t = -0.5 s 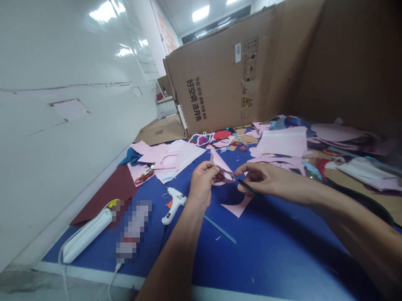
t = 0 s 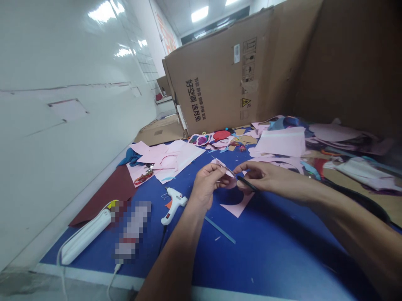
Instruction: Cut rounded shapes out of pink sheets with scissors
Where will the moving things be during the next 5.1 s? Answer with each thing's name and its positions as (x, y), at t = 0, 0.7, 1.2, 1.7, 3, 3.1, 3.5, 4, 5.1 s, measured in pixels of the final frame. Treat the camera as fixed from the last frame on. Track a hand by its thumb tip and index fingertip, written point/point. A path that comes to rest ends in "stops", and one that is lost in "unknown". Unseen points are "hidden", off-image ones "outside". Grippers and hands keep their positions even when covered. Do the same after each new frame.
small black-handled scissors: (239, 178) (240, 179) (243, 168) (244, 168) (248, 150) (249, 149) (250, 150) (253, 148) (243, 165)
rounded pink sheet: (224, 171) (216, 160) (212, 145) hidden (222, 179) (225, 183) (227, 189) (230, 194) (225, 196)
left hand: (228, 169)/(224, 173) (221, 168)/(217, 172) (216, 165)/(211, 167) unknown
right hand: (235, 185)/(231, 176) (238, 189)/(233, 180) (247, 171)/(237, 166) (247, 173)/(237, 170) (249, 159)/(240, 151) (249, 161)/(241, 150) (247, 159)/(240, 147) (251, 150)/(243, 142) (244, 168)/(232, 163)

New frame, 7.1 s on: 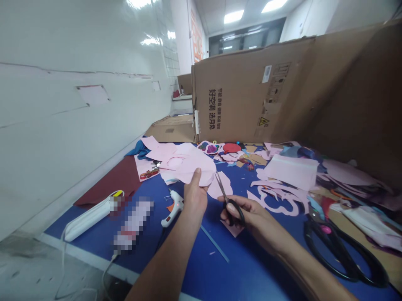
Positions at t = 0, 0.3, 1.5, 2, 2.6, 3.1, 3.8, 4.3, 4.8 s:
small black-handled scissors: (227, 201) (227, 202) (231, 195) (233, 192) stops
rounded pink sheet: (196, 167) (196, 168) (204, 170) (209, 174) (209, 174) (209, 174) (210, 175) (209, 175) (208, 170)
left hand: (200, 168)/(196, 165) (201, 169)/(197, 166) (210, 172)/(208, 170) (215, 174)/(214, 173) (216, 174)/(213, 172) (217, 174)/(212, 171) stops
right hand: (226, 205)/(218, 200) (226, 203)/(217, 199) (231, 197)/(222, 193) (233, 195)/(225, 190) (234, 194)/(225, 190) stops

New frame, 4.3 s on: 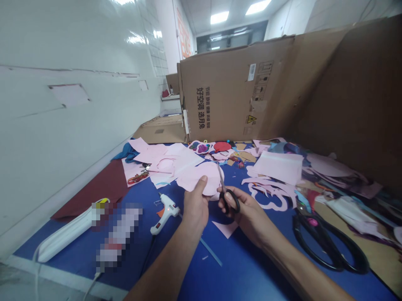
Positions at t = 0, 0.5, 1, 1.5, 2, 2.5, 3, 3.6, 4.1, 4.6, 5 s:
left hand: (207, 176)/(202, 171) (208, 175)/(200, 169) (207, 174)/(199, 167) (205, 174)/(195, 165) (203, 172)/(198, 167) stops
right hand: (225, 195)/(219, 192) (225, 195)/(219, 191) (225, 196)/(220, 192) (225, 197)/(219, 192) (224, 198)/(219, 193) (225, 197)/(219, 193) (225, 197)/(217, 195) (231, 194)/(220, 191) (233, 193)/(220, 190) (230, 193)/(219, 189) (229, 192)/(219, 189)

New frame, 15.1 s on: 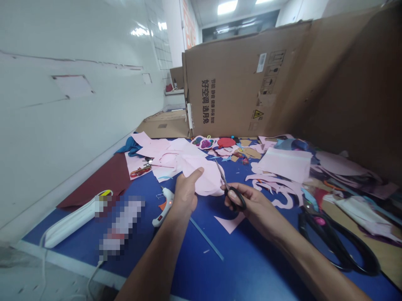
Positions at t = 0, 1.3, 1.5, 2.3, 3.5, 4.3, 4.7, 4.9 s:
small black-handled scissors: (227, 188) (227, 190) (227, 190) (226, 191) (226, 192) (232, 186) (236, 181) (244, 175)
rounded pink sheet: (201, 171) (200, 172) (200, 172) (199, 173) (199, 173) (208, 171) (212, 160) (218, 152)
left hand: (205, 168)/(200, 162) (205, 168)/(199, 163) (204, 168)/(199, 162) (203, 169)/(199, 162) (204, 170)/(199, 162) (206, 166)/(206, 165) (204, 152)/(205, 151) (212, 144)/(213, 143)
right hand: (228, 192)/(222, 189) (227, 196)/(223, 195) (227, 196)/(222, 194) (226, 197)/(221, 194) (227, 197)/(220, 194) (234, 188)/(227, 187) (239, 186)/(230, 183) (247, 180)/(237, 177)

